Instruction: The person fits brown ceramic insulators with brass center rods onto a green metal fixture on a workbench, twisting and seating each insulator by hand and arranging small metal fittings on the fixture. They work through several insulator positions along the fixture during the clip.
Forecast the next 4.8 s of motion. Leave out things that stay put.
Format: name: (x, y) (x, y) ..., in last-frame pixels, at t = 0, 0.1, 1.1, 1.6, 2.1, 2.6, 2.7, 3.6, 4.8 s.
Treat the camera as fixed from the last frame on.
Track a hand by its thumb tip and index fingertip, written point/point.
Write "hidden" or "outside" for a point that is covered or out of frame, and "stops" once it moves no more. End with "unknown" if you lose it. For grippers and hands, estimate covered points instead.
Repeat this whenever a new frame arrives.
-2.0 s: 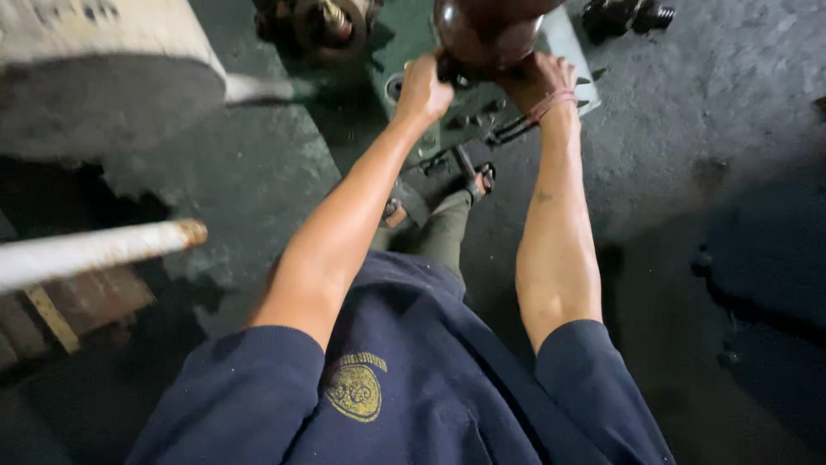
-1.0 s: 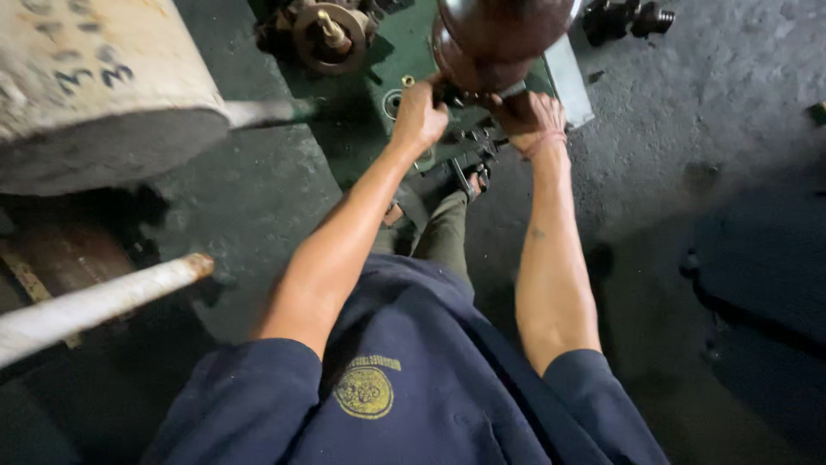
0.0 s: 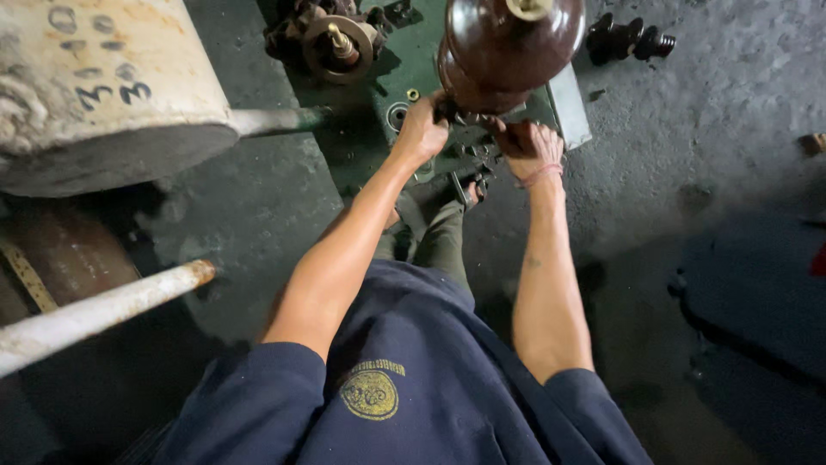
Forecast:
steel open-end wrench: (497, 125) (499, 123) (505, 111) (485, 153) (490, 165) (494, 167) (500, 146) (482, 137) (496, 123)
left hand: (441, 116)/(460, 86) (443, 112)/(463, 84) (452, 97)/(472, 85) (445, 119)/(467, 101) (449, 131)/(460, 115) (456, 128)/(463, 115) (460, 124)/(465, 112) (469, 93)/(474, 82) (461, 82)/(459, 69)
right hand: (489, 114)/(513, 140) (484, 113)/(516, 132) (482, 103)/(514, 103) (476, 145)/(487, 163) (492, 169)/(494, 175) (492, 161)/(495, 184) (488, 139)/(489, 153) (488, 117)/(491, 132) (490, 86)/(531, 90)

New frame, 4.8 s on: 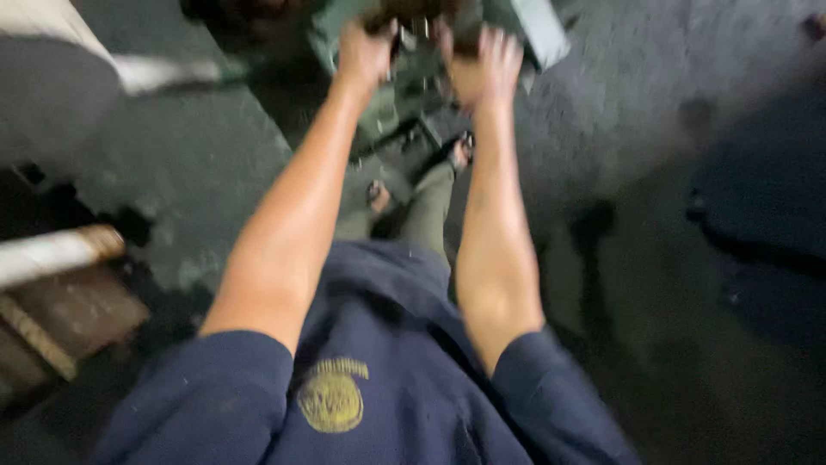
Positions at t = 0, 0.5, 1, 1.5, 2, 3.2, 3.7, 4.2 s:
steel open-end wrench: (452, 46) (456, 87) (457, 79) (514, 80) (530, 48) (535, 11) (512, 37) outside
left hand: (405, 10)/outside (389, 81)/(396, 55) (388, 59)/(393, 51) (415, 121)/(413, 99) (461, 109)/(455, 94) (478, 99)/(456, 82) (463, 97)/(448, 85) (415, 139)/(409, 127)
right hand: (434, 1)/outside (427, 69)/(458, 92) (426, 54)/(455, 79) (490, 70)/(498, 81) (489, 37)/(511, 51) (503, 28)/(509, 32) (484, 36)/(495, 39) (531, 19)/(549, 22)

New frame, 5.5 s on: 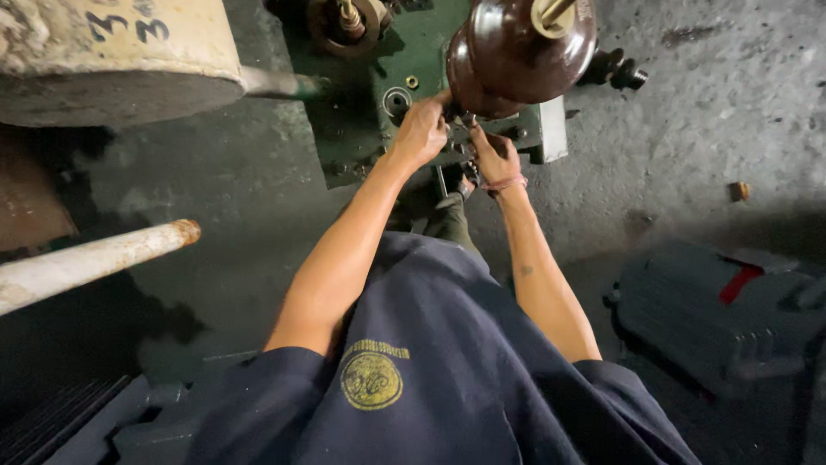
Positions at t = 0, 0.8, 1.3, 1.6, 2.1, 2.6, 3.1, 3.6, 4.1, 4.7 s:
steel open-end wrench: (478, 136) (542, 124) (520, 156) (527, 89) (507, 86) (507, 87) (556, 13) (484, 3) outside (447, 21)
left hand: (437, 119)/(458, 87) (481, 166)/(478, 160) (427, 207)/(425, 187) (379, 118)/(376, 100) (442, 104)/(457, 75) (436, 101)/(446, 83) (418, 79)/(407, 62) (464, 81)/(449, 64) (457, 71)/(450, 58) (415, 79)/(409, 73)
right hand: (474, 115)/(470, 128) (519, 124)/(522, 128) (496, 157)/(501, 155) (500, 96)/(517, 106) (481, 99)/(509, 107) (469, 90)/(494, 102) (537, 13)/(551, 30) (482, 25)/outside (482, 36)/(478, 1) (436, 49)/(444, 31)

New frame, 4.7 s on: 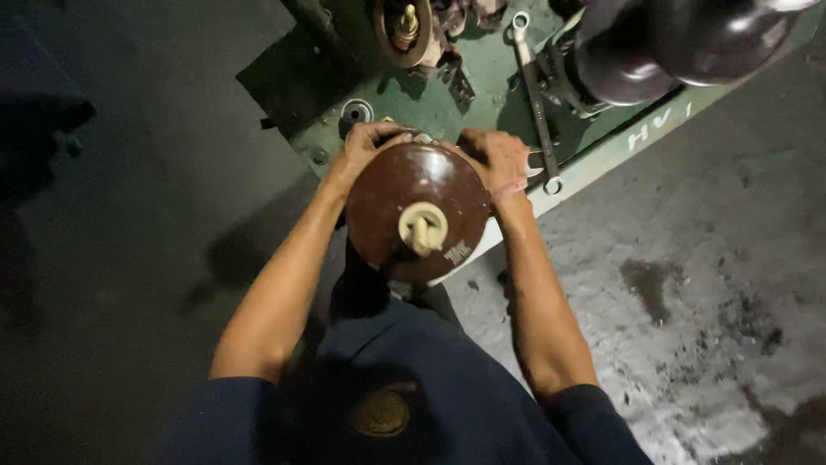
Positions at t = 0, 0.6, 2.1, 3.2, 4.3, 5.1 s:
steel open-end wrench: (478, 151) (508, 158) (471, 132) (460, 117) (462, 119) (455, 110)
dirty brown rag: (462, 18) outside (461, 3) stops
left hand: (411, 142)/(417, 134) (454, 6)/outside (429, 193)/(434, 160) (433, 189)/(437, 157) (430, 186)/(436, 154) (377, 156)/(383, 129)
right hand: (449, 152)/(470, 152) (503, 147)/(515, 162) (456, 169)/(488, 136) (456, 157)/(481, 123) (457, 161)/(483, 130) (430, 125)/(444, 94)

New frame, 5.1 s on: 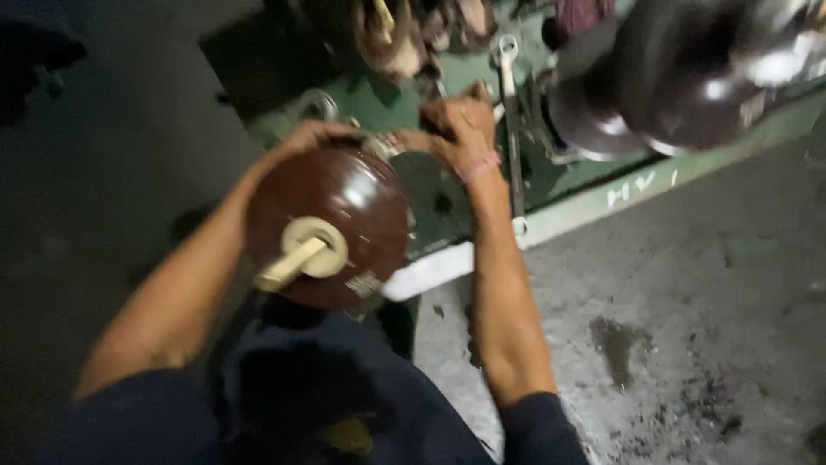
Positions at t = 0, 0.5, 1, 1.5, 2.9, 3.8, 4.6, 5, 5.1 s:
steel open-end wrench: (439, 132) (469, 83) (395, 168) (395, 168) (395, 168) hidden hidden hidden hidden
dirty brown rag: (454, 21) outside outside (545, 18) (448, 61) stops
small dark rubber seal: (316, 106) hidden hidden hidden (345, 119) (251, 266) hidden hidden hidden
black cylindrical sleeve: hidden hidden hidden hidden (509, 195) (514, 308) (489, 256) (433, 221) (420, 232)
left hand: (349, 163)/(362, 136) (453, 22)/outside outside (526, 11)/outside (361, 140)/(360, 110) (320, 268)/(332, 227) (394, 199)/(406, 173) (400, 214)/(398, 176) (393, 212)/(403, 170)
right hand: (409, 142)/(429, 113) (441, 111)/(485, 107) (489, 165)/(501, 162) (565, 0)/outside (483, 186)/(500, 184) (470, 285)/(492, 266) (398, 209)/(454, 225) (429, 188)/(411, 180) (395, 186)/(394, 181)

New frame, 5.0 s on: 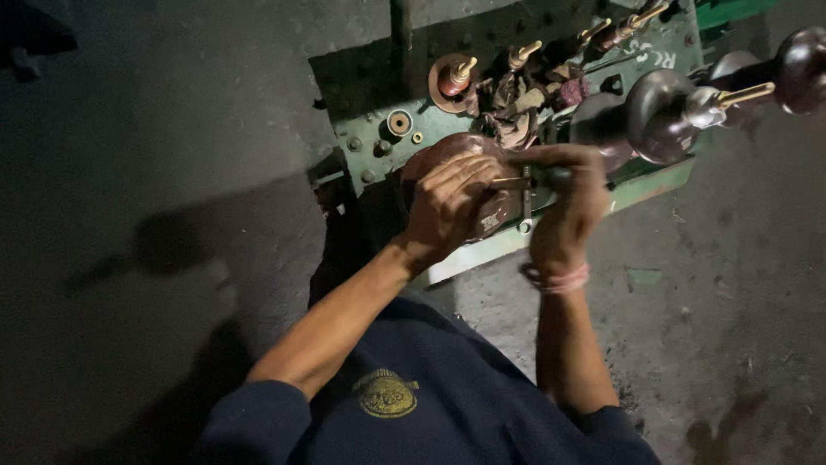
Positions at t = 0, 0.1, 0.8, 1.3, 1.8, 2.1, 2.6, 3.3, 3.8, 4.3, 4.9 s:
black cylindrical sleeve: (558, 183) (544, 191) (533, 202) (524, 195) (523, 196) (523, 185) (587, 190) (614, 216) (585, 287) hidden hidden
flat brown washer: (399, 123) (399, 123) (399, 123) (399, 123) (399, 123) (399, 123) (399, 123) (397, 128) (527, 253) (521, 175) (507, 175)
left hand: (491, 196)/(496, 170) (485, 195)/(500, 167) (492, 196)/(495, 170) (498, 202)/(503, 162) (489, 200)/(491, 159) (489, 193)/(490, 155) (389, 137)/(394, 126) (404, 127)/(405, 119) (514, 246)/(521, 219) (523, 199)/(518, 177) (497, 171)/(500, 145)
right hand: (566, 162)/(541, 163) (540, 162)/(525, 164) (498, 199)/(508, 181) (512, 185)/(502, 200) (483, 162)/(509, 196) (489, 148)/(509, 193) (573, 178)/(578, 179) (582, 190)/(595, 207) (559, 256)/(563, 241) (544, 161)/(536, 171) (538, 158)/(539, 154)

